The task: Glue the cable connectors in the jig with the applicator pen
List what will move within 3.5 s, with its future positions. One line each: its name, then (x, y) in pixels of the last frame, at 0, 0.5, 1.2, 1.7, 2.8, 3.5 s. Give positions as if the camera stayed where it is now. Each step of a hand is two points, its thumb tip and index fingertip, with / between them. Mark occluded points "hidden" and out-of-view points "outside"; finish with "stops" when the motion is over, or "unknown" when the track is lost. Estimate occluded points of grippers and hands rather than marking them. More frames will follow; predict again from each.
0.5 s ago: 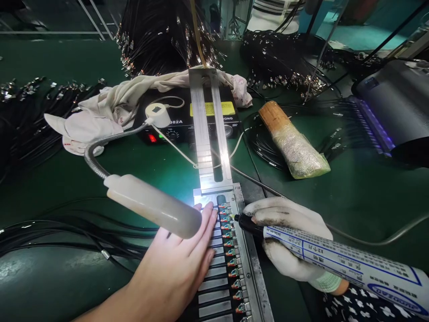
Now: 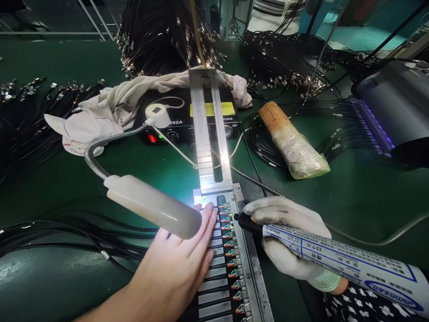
blue and white applicator pen with black tip: (332, 256) (345, 270) (337, 274) (338, 276) (343, 279) (348, 306)
left hand: (211, 244)/(219, 216) (213, 246)/(218, 217) (208, 247)/(218, 223) (208, 246)/(219, 222) (209, 246)/(218, 222) (207, 273)/(223, 246)
right hand: (265, 231)/(252, 225) (273, 247)/(268, 228) (267, 244)/(255, 234) (268, 246)/(256, 238) (269, 248)/(257, 238) (265, 273)/(257, 250)

